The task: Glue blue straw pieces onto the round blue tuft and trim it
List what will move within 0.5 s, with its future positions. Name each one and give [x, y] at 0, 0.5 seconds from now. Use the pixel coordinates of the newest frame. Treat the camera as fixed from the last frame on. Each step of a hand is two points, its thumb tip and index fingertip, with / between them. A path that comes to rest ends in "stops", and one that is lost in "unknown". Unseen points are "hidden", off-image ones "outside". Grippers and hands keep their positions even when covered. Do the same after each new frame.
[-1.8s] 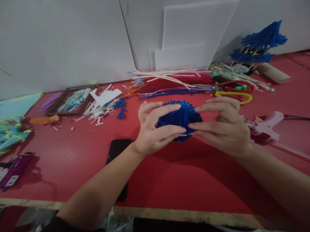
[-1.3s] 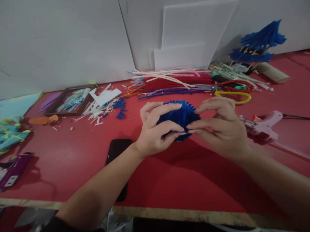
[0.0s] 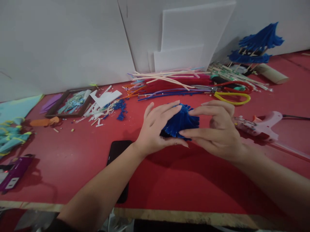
right hand: [187, 130]/[180, 133] [192, 136]/[188, 127]

